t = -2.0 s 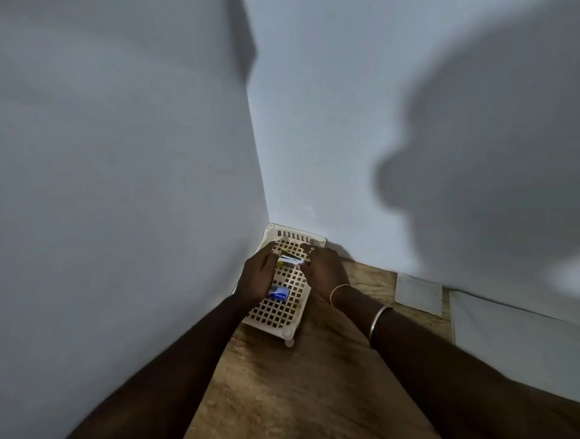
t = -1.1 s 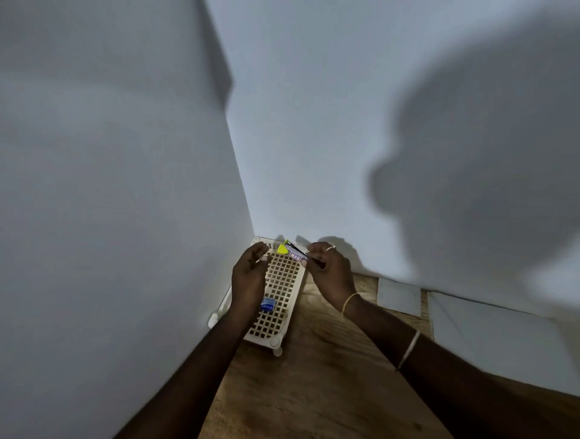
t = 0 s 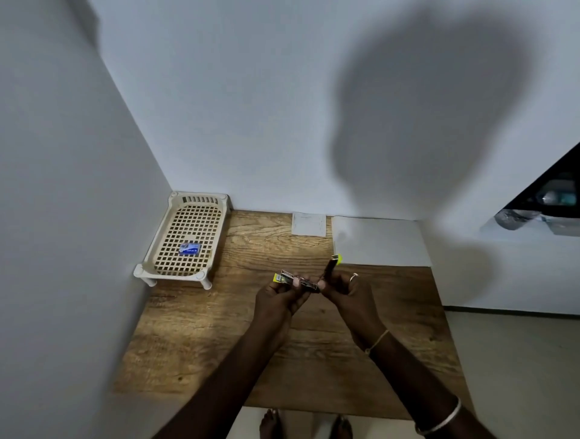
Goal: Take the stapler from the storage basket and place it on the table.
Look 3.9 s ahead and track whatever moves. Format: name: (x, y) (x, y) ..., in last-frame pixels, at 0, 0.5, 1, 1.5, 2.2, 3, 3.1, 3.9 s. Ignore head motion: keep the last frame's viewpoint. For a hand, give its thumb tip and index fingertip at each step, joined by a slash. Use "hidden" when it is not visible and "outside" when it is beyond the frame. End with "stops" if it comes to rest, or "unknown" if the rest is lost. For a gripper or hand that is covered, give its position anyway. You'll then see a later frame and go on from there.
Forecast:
yellow and silver stapler: (308, 282) (319, 305) (319, 298) (294, 288) (292, 285) (293, 285) (294, 285) (309, 294)
left hand: (300, 282)/(303, 278) (301, 313)/(296, 305) (295, 300)/(292, 295) (295, 289)/(293, 286) (297, 286)/(296, 282) (300, 287)/(297, 282) (301, 286)/(298, 282) (294, 289)/(292, 283)
right hand: (318, 285)/(316, 279) (326, 313)/(337, 308) (330, 307)/(336, 298) (298, 289)/(283, 281) (300, 294)/(305, 289) (304, 285)/(313, 288) (308, 285)/(316, 285) (320, 288)/(309, 289)

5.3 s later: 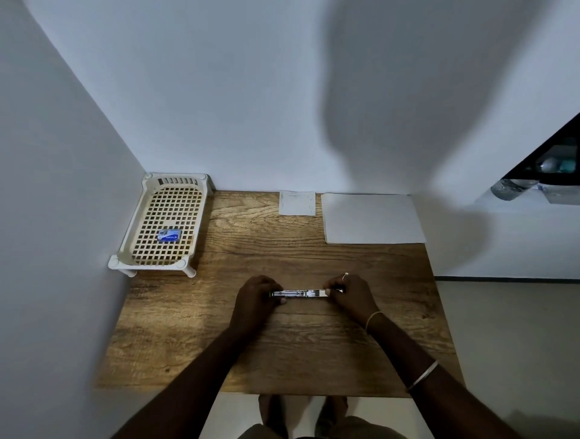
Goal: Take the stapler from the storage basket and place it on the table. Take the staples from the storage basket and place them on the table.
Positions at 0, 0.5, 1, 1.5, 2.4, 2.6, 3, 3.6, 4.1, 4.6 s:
small blue staple box: (169, 235) (169, 235) (169, 235) (169, 235) (205, 238) (229, 257) (256, 261) (268, 264) (271, 260) (272, 265)
left hand: (284, 300)/(282, 290) (286, 305)/(281, 283) (190, 240)/(191, 230) (145, 245)/(141, 228) (201, 251)/(192, 235) (224, 268)/(212, 251) (248, 270)/(236, 256) (257, 272)/(250, 259) (260, 269)/(253, 251) (263, 277)/(254, 263)
right hand: (328, 292)/(326, 288) (332, 291)/(328, 285) (282, 247)/(282, 237) (175, 239)/(172, 220) (207, 250)/(214, 217) (232, 271)/(239, 231) (262, 271)/(275, 236) (279, 277)/(291, 249) (290, 273)/(302, 242) (300, 266)/(293, 259)

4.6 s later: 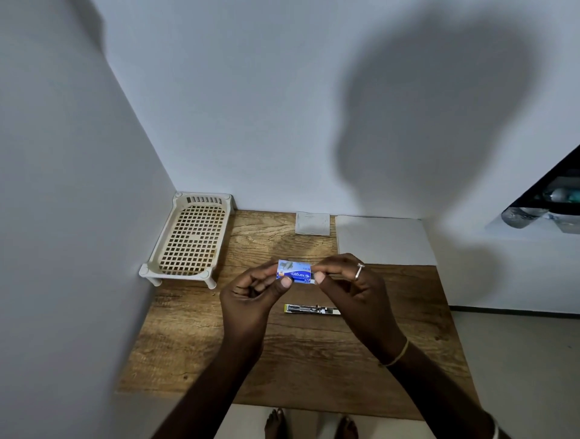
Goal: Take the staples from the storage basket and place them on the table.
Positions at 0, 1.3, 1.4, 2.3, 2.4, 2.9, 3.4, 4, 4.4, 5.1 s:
small blue staple box: (295, 272) (296, 277) (297, 278) (288, 287) (288, 292) (283, 301) (288, 305) (287, 346) (289, 346) hidden
left hand: (287, 281)/(279, 268) (288, 285)/(282, 270) (288, 285)/(282, 270) (280, 294)/(268, 270) (280, 298)/(269, 276) (276, 308)/(268, 287) (283, 314)/(274, 292) (284, 357)/(279, 337) (285, 359)/(280, 336) (319, 348)/(323, 331)
right hand: (320, 274)/(314, 267) (320, 285)/(323, 285) (323, 288)/(325, 288) (327, 329)/(333, 330) (327, 338)/(336, 339) (326, 314)/(329, 313) (301, 318)/(300, 301) (301, 350)/(301, 341) (302, 353)/(300, 340) (330, 352)/(334, 337)

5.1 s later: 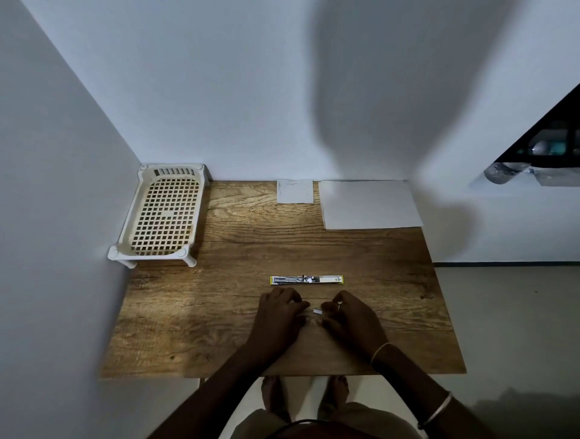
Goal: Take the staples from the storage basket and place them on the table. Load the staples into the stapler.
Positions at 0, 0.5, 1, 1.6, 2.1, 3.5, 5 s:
yellow and silver stapler: (307, 280) (307, 280) (307, 280) (307, 280) (285, 278) (268, 248) (190, 226)
small strip of staples: (317, 310) (315, 306) (310, 279) hidden hidden hidden hidden
left hand: (307, 317)/(310, 300) (311, 310)/(316, 299) (308, 285)/(308, 281) (305, 285)/(306, 276) (279, 292)/(275, 269) (289, 260)/(289, 252) (284, 223)/(284, 220)
right hand: (319, 319)/(322, 304) (319, 305)/(319, 304) (313, 284)/(312, 277) (308, 278)/(308, 271) (303, 277)/(299, 260) (300, 247)/(299, 248) (274, 205)/(261, 198)

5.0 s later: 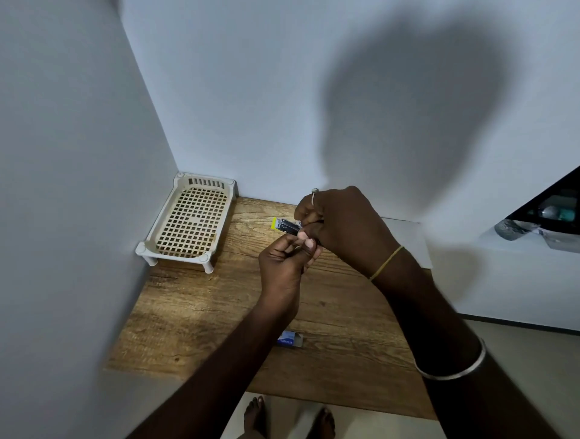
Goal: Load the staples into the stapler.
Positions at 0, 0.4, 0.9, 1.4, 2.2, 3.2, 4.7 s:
yellow and silver stapler: (290, 227) (289, 227) (293, 229) (296, 230) (296, 228) (295, 235) (312, 241)
left hand: (312, 243)/(313, 241) (309, 245)/(311, 240) (312, 246)/(313, 243) (315, 251)/(316, 249) (315, 246)/(318, 243) (321, 257)/(324, 237) (313, 251)/(313, 251)
right hand: (309, 226)/(298, 218) (300, 237)/(299, 225) (305, 232)/(300, 224) (309, 238)/(304, 234) (311, 240)/(306, 234) (304, 247)/(302, 237) (325, 261)/(335, 231)

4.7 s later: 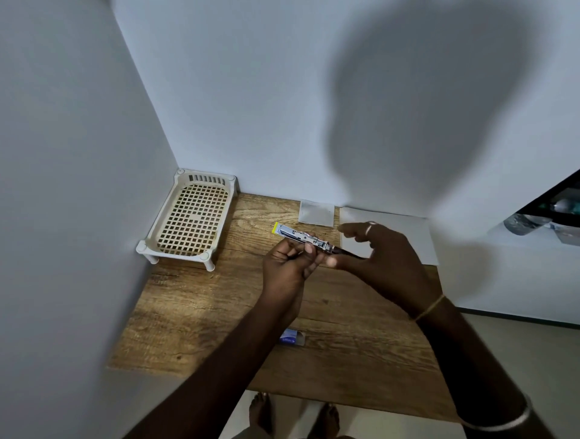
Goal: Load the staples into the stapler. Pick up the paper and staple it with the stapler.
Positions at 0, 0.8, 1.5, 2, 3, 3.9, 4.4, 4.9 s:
yellow and silver stapler: (313, 240) (316, 230) (328, 235) (346, 243) (331, 301) stops
left hand: (314, 249)/(314, 250) (329, 249)/(333, 239) (338, 254)/(342, 243) (333, 259)/(333, 219) (321, 310)/(324, 281) (301, 275)/(303, 217) (301, 272)/(310, 217) (299, 273)/(310, 228)
right hand: (325, 262)/(337, 230) (329, 236)/(329, 225) (336, 253)/(331, 247) (352, 251)/(355, 232) (337, 308)/(337, 295) (323, 268)/(324, 213) (324, 266)/(322, 213) (321, 266)/(320, 226)

